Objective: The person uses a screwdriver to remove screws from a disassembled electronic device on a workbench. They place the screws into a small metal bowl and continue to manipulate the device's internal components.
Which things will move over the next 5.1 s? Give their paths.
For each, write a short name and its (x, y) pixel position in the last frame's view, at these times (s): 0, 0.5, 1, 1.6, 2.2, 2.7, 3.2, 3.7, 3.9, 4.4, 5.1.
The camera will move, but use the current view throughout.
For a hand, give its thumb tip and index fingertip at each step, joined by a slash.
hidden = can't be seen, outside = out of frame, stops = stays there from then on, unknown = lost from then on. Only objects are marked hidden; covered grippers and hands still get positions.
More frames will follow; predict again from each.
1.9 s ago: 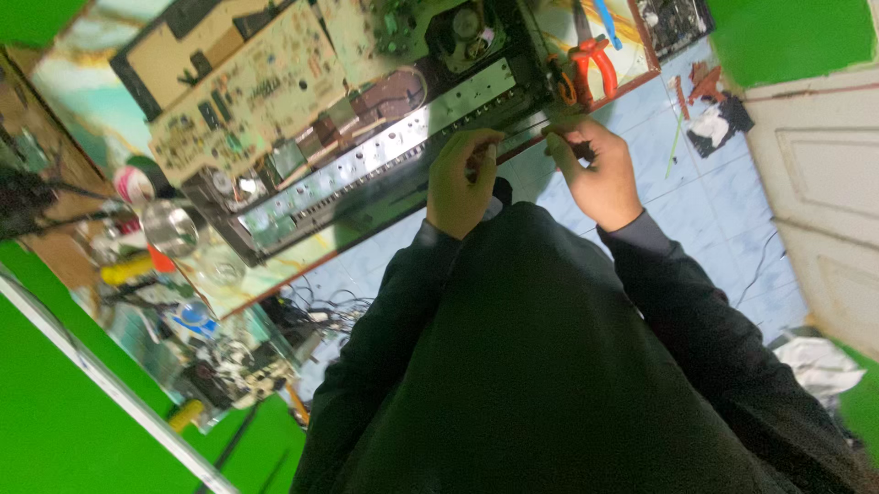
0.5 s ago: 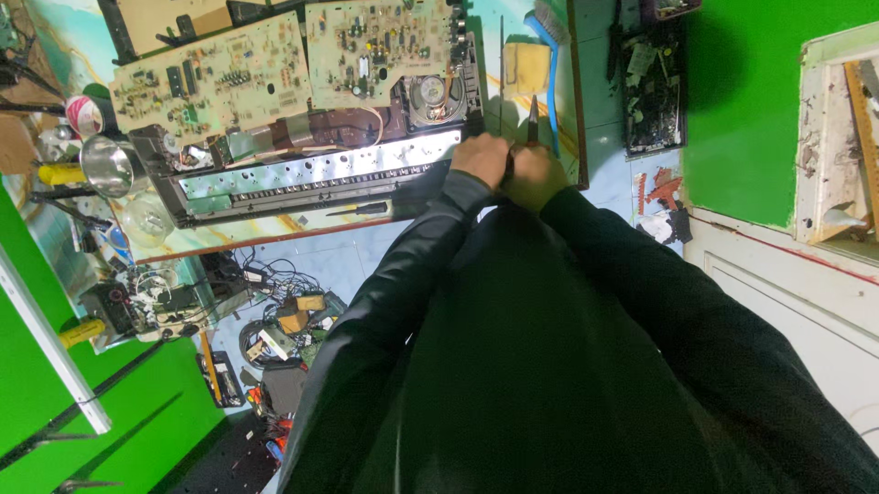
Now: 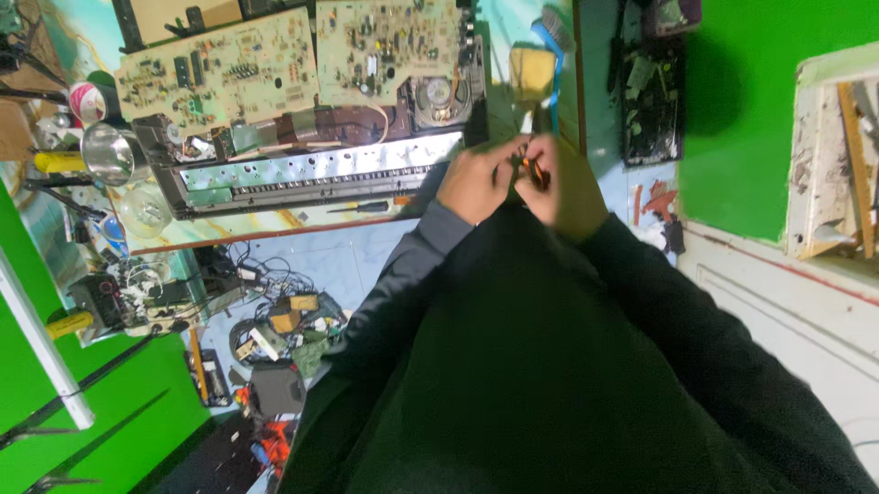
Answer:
orange and black screwdriver: (530, 167) (557, 142) (468, 191) (207, 352) (94, 254) (117, 186) (179, 186) (168, 192) (170, 191) (165, 182) (94, 163)
left hand: (507, 165)/(526, 136) (514, 170)/(519, 154) (412, 232)/(408, 223) (170, 388)/(169, 379) (44, 328)/(42, 316) (58, 232)/(58, 221) (119, 187)/(112, 164) (140, 173)/(132, 156) (140, 172)/(131, 155) (140, 171)/(127, 152) (52, 181)/(34, 154)
right hand: (526, 179)/(535, 162) (545, 150)/(549, 144) (443, 215)/(442, 202) (221, 354)/(223, 350) (124, 279)/(119, 273) (103, 224)/(103, 212) (139, 179)/(144, 174) (136, 174)/(131, 167) (143, 175)/(139, 165) (147, 172)/(145, 167) (137, 170)/(136, 167)

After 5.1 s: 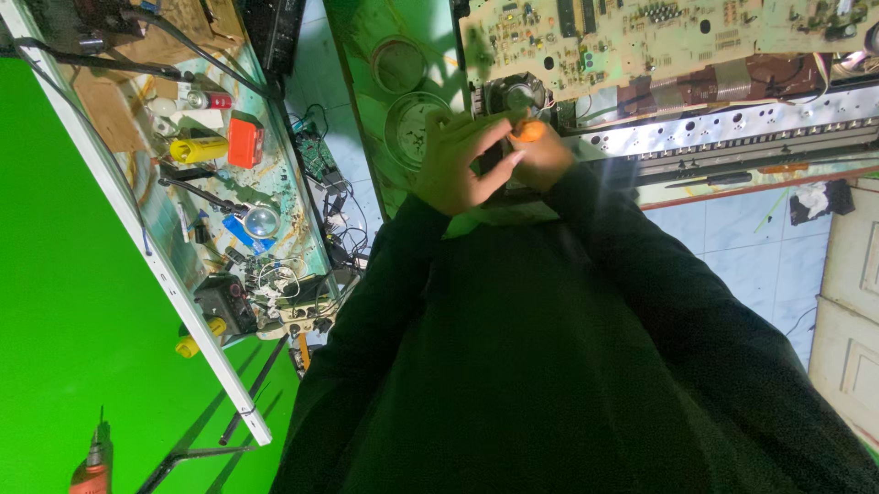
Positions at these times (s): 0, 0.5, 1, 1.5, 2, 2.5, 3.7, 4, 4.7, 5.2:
orange and black screwdriver: (529, 132) (519, 146) (515, 152) (519, 153) (524, 136) (510, 144) (515, 149) (520, 150) (524, 140) (524, 140)
left hand: (516, 157)/(513, 121) (516, 151)/(520, 133) (515, 154)/(510, 140) (511, 156)/(516, 145) (515, 144)/(518, 128) (512, 153)/(499, 121) (517, 149)/(518, 127) (516, 153)/(514, 133) (512, 148)/(520, 125) (526, 152)/(521, 120)
right hand: (498, 141)/(494, 137) (534, 165)/(526, 151) (504, 160)/(512, 130) (512, 163)/(499, 140) (528, 145)/(527, 129) (520, 153)/(516, 133) (512, 156)/(514, 138) (516, 166)/(518, 138) (524, 143)/(522, 129) (516, 151)/(520, 122)

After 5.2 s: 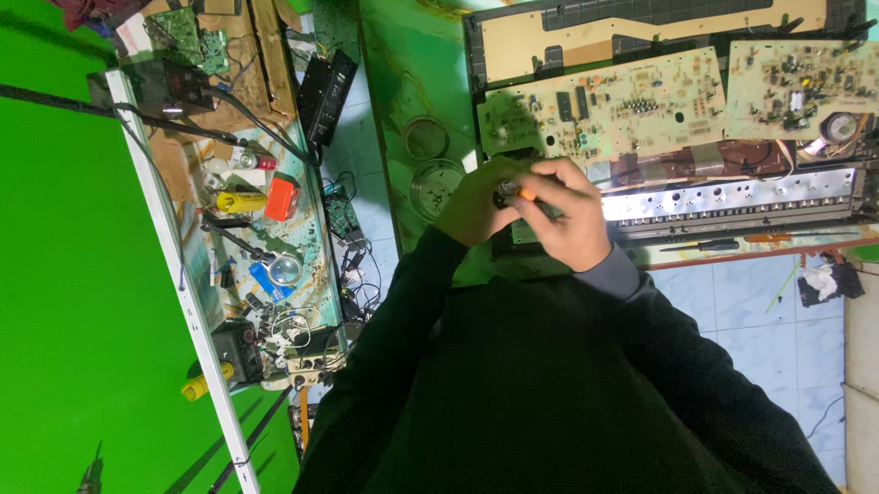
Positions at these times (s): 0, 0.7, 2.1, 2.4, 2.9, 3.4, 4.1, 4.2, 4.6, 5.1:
right hand: (517, 201)/(521, 178) (519, 202)/(517, 184) (525, 200)/(517, 185) (528, 186)/(535, 160) (541, 195)/(532, 184) (519, 201)/(519, 172) (517, 190)/(542, 170) (522, 189)/(537, 178) (541, 182)/(527, 163) (507, 198)/(515, 181)

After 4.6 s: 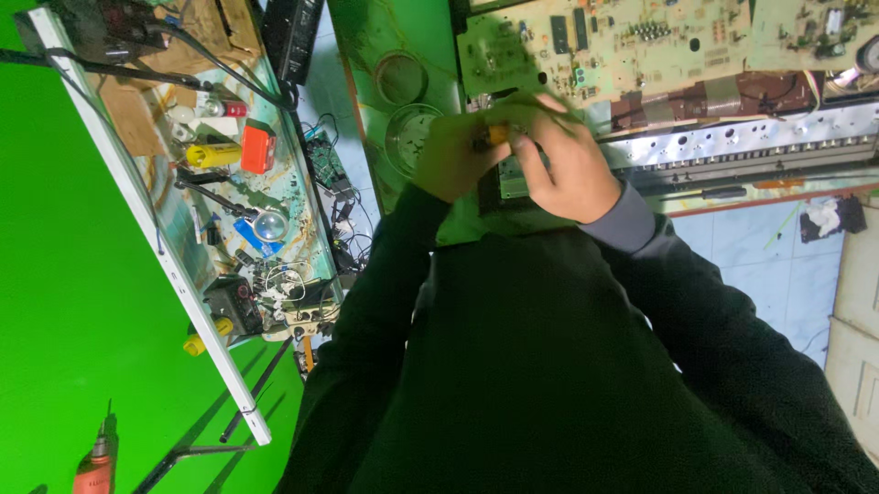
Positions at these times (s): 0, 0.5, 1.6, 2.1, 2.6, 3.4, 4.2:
orange and black screwdriver: (497, 134) (513, 151) (496, 139) (509, 133) (513, 129) (483, 151) (545, 123)
left hand: (508, 144)/(503, 121) (510, 150)/(508, 134) (501, 163)/(513, 123) (501, 150)/(508, 125) (508, 143)/(507, 108) (512, 144)/(511, 129) (544, 171)/(520, 110)
right hand: (523, 140)/(506, 117) (486, 157)/(495, 137) (504, 149)/(507, 124) (519, 143)/(507, 117) (516, 140)/(510, 128) (521, 151)/(510, 137) (544, 135)/(530, 103)

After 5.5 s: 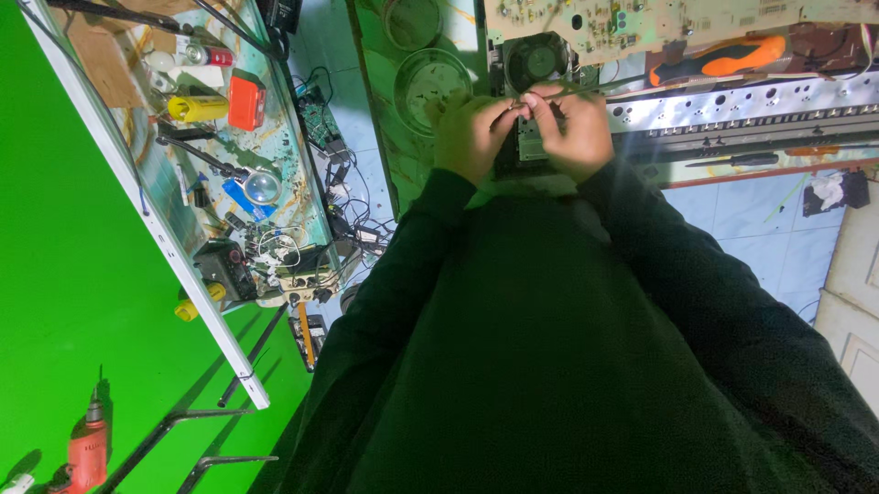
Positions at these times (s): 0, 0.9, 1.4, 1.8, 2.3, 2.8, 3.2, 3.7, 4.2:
orange and black screwdriver: (673, 73) (562, 52) (560, 68) (568, 75) (536, 49) (519, 61) (476, 118) (447, 219) (326, 161)
small dark screw: hidden hidden hidden (500, 166) (530, 186) (519, 204) hidden hidden hidden
left hand: (515, 111)/(512, 98) (534, 116)/(544, 144) (545, 138)/(560, 150) (541, 129)/(539, 157) (425, 86)/(603, 57) (416, 119)/(581, 79) (534, 207)/(534, 189) (498, 294)/(494, 276) (345, 225)/(367, 219)
right hand: (531, 100)/(527, 98) (504, 164)/(503, 153) (563, 148)/(565, 140) (561, 158)/(565, 149) (549, 191)/(543, 172) (529, 212)/(529, 196) (553, 231)/(561, 222) (516, 289)/(515, 276) (378, 234)/(376, 226)

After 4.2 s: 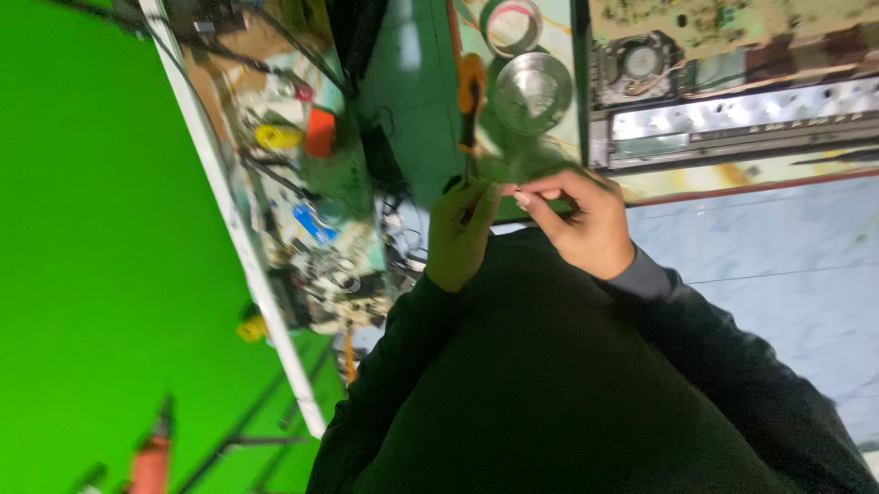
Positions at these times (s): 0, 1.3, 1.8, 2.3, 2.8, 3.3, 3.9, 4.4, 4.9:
orange and black screwdriver: (470, 137) outside outside outside stops
left hand: (495, 190)/(512, 188) (482, 60)/(487, 74) (505, 31)/(507, 45) (537, 23)/(543, 39) stops
right hand: (526, 200)/(527, 191) (489, 77)/(500, 59) (514, 66)/(522, 53) (521, 84)/(531, 84) (540, 75)/(548, 74) (534, 92)/(553, 83) (531, 107)/(543, 99) (528, 97)/(550, 98) (537, 81)/(556, 81)

